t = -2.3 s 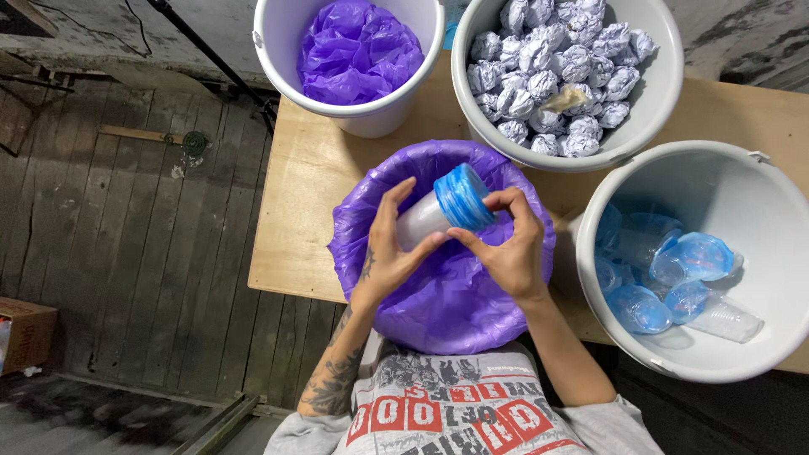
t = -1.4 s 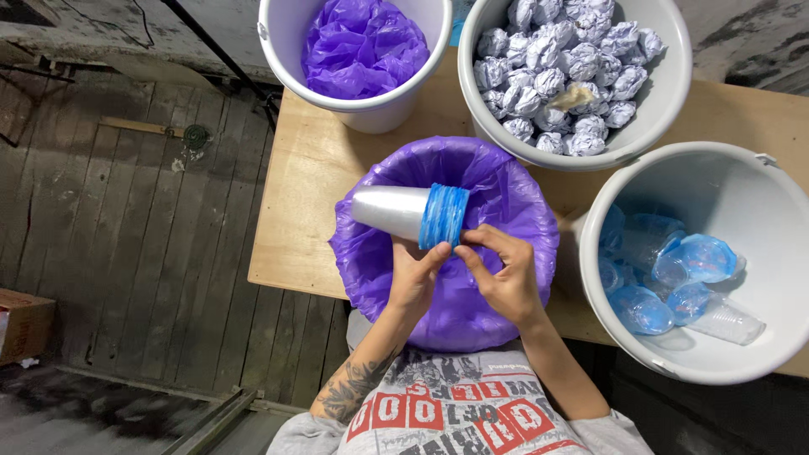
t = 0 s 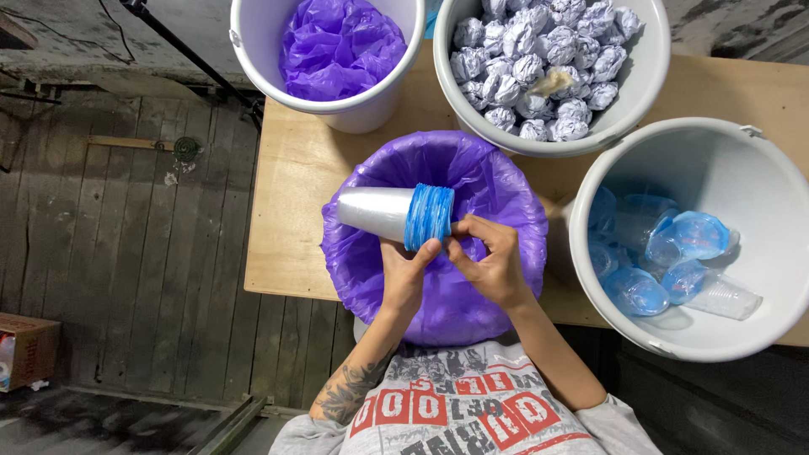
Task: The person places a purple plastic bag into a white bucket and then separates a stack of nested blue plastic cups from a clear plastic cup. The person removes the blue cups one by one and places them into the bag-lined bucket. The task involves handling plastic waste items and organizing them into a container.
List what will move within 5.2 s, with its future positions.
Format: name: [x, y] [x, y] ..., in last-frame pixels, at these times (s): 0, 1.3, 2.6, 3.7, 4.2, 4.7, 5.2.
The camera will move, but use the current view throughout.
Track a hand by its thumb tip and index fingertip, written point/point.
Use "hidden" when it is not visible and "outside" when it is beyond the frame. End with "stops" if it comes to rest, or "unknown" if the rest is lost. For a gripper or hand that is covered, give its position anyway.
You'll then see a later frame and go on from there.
stack of clear blue-rimmed plastic cups: [397, 215] [379, 223] [384, 226] [372, 218] [382, 217] stops
left hand: [434, 243]/[406, 212] [431, 254]/[395, 213] [430, 259]/[399, 205] [413, 251]/[388, 212] [415, 254]/[397, 215] [412, 246]/[398, 211] [427, 247]/[385, 204]
right hand: [449, 240]/[453, 236] [441, 252]/[432, 239] [444, 241]/[430, 239] [444, 230]/[446, 222] [446, 213]/[455, 209] [432, 222]/[449, 212] [440, 212]/[444, 207]

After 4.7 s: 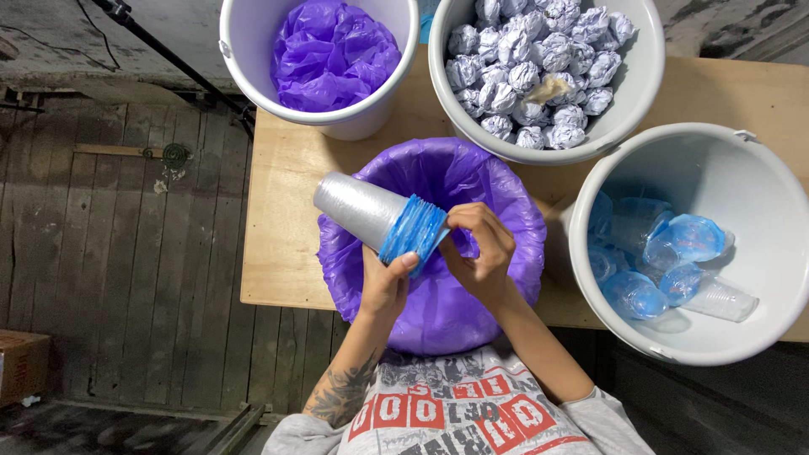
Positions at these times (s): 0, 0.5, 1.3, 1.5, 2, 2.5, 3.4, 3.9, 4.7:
stack of clear blue-rimmed plastic cups: [382, 221] [382, 222] [387, 216] [376, 214] [326, 211] [388, 223] stops
clear blue-rimmed plastic cup: hidden hidden [426, 256] [422, 263] [423, 213] hidden hidden hidden hidden
left hand: [413, 256]/[397, 220] [428, 256]/[385, 214] [409, 257]/[403, 215] [400, 255]/[385, 206] [362, 241]/[353, 202] [414, 256]/[400, 216] [420, 268]/[404, 221] [417, 268]/[408, 227] [419, 255]/[407, 225]
right hand: [434, 232]/[451, 222] [441, 221]/[445, 216] [454, 243]/[457, 233] [456, 248]/[452, 241] [446, 250]/[447, 206] [447, 234]/[448, 221] [446, 234]/[462, 234] [441, 248]/[456, 240] [439, 227]/[451, 227]

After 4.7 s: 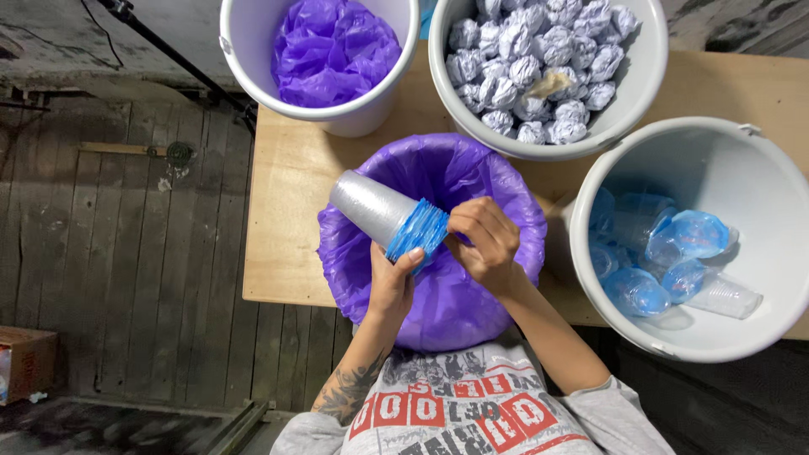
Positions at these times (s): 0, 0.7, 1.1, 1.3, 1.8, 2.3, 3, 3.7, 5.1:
stack of clear blue-rimmed plastic cups: [389, 219] [390, 215] [390, 215] [392, 215] [373, 200] [331, 202] [324, 201] [319, 200] [376, 216]
clear blue-rimmed plastic cup: hidden hidden hidden hidden [424, 254] [442, 217] [430, 226] [423, 232] hidden
left hand: [419, 250]/[407, 221] [418, 249]/[401, 218] [422, 250]/[407, 214] [421, 252]/[407, 213] [399, 239]/[384, 199] [364, 234]/[349, 200] [365, 226]/[340, 197] [361, 222]/[330, 194] [429, 257]/[381, 199]
right hand: [440, 222]/[451, 222] [441, 228]/[449, 229] [442, 229]/[460, 228] [443, 223]/[460, 221] [451, 244]/[458, 243] [460, 208]/[463, 194] [417, 232]/[406, 225] [428, 214]/[422, 209] [438, 253]/[438, 246]

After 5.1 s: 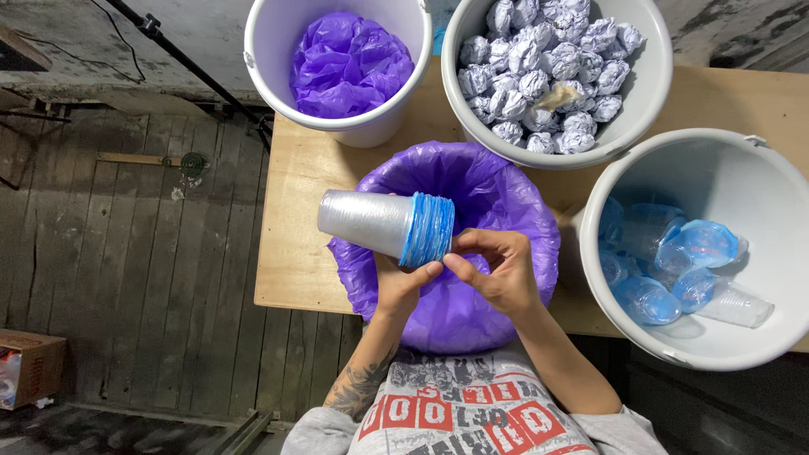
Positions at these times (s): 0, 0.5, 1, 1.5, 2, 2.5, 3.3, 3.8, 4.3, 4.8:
stack of clear blue-rimmed plastic cups: [388, 224] [405, 225] [396, 223] [394, 227] [392, 224] [401, 220] [398, 204] [366, 193] [335, 199] [333, 208]
clear blue-rimmed plastic cup: hidden hidden hidden hidden hidden hidden [440, 240] [428, 240] [462, 247] [441, 270]
left hand: [440, 265]/[394, 208] [445, 265]/[427, 226] [448, 261]/[422, 226] [433, 268]/[409, 224] [427, 265]/[411, 218] [419, 252]/[411, 214] [422, 240]/[411, 208] [392, 226]/[394, 199] [365, 223]/[361, 194] [366, 230]/[359, 202]
right hand: [450, 261]/[449, 254] [452, 254]/[449, 242] [450, 246]/[441, 225] [445, 256]/[447, 263] [459, 246]/[469, 230] [448, 223]/[452, 221] [448, 211]/[460, 214] [439, 226]/[449, 224] [475, 234]/[459, 219] [466, 276]/[427, 259]

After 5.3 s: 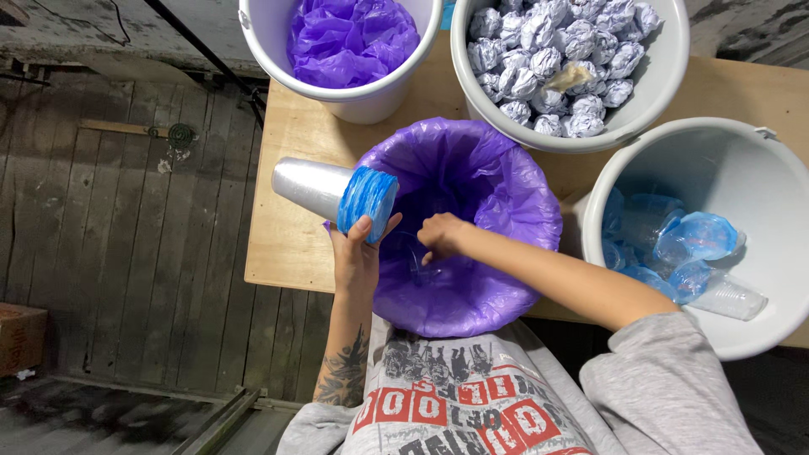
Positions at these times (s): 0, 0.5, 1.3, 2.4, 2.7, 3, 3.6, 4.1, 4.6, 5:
stack of clear blue-rimmed plastic cups: [335, 195] [358, 195] [403, 214] [358, 188] [328, 186] [323, 188] [332, 196] [360, 197] [405, 208] [410, 211]
clear blue-rimmed plastic cup: hidden hidden hidden [426, 227] [423, 215] [450, 229] [446, 239] hidden hidden hidden
left hand: [366, 219]/[362, 189] [392, 226]/[376, 190] [432, 270]/[411, 213] [396, 223]/[385, 183] [370, 205]/[360, 169] [366, 205]/[349, 172] [374, 215]/[356, 182] [397, 227]/[375, 191] [425, 257]/[423, 202] [429, 263]/[429, 209]
right hand: [427, 266]/[438, 244] [437, 223]/[433, 205] [466, 228]/[476, 229] [451, 217]/[458, 212] [467, 214]/[471, 205] [459, 228]/[458, 226] [451, 228]/[452, 230] [459, 230]/[450, 210] [453, 215]/[469, 213] [461, 215]/[480, 217]

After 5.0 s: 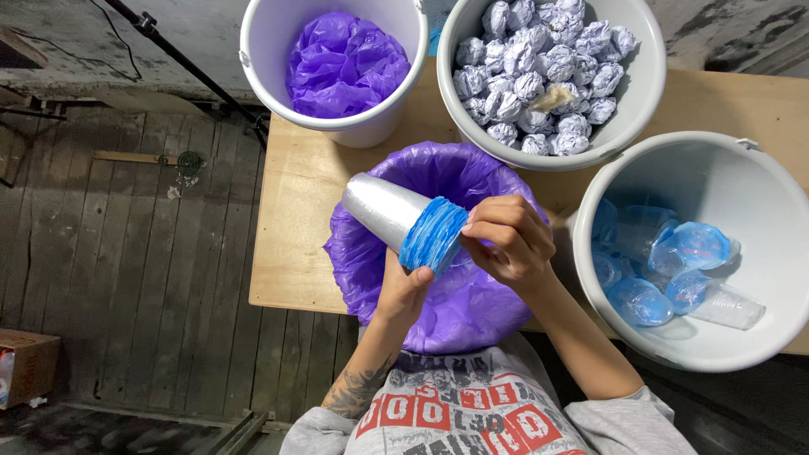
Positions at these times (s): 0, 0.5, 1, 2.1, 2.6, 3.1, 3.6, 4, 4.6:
stack of clear blue-rimmed plastic cups: [404, 221] [400, 221] [393, 221] [397, 238] [395, 238] [395, 236] [392, 227] [383, 214] [383, 219]
left hand: [425, 271]/[424, 220] [424, 268]/[418, 224] [419, 267]/[405, 228] [428, 295]/[417, 237] [428, 296]/[418, 235] [432, 296]/[426, 228] [428, 277]/[406, 224] [424, 256]/[410, 208] [411, 243]/[408, 214]
right hand: [452, 223]/[470, 225] [445, 238]/[464, 224] [451, 230]/[455, 228] [453, 254]/[469, 251] [452, 253]/[468, 251] [453, 250]/[469, 250] [451, 239]/[460, 236] [445, 230]/[450, 233] [433, 232]/[439, 225]

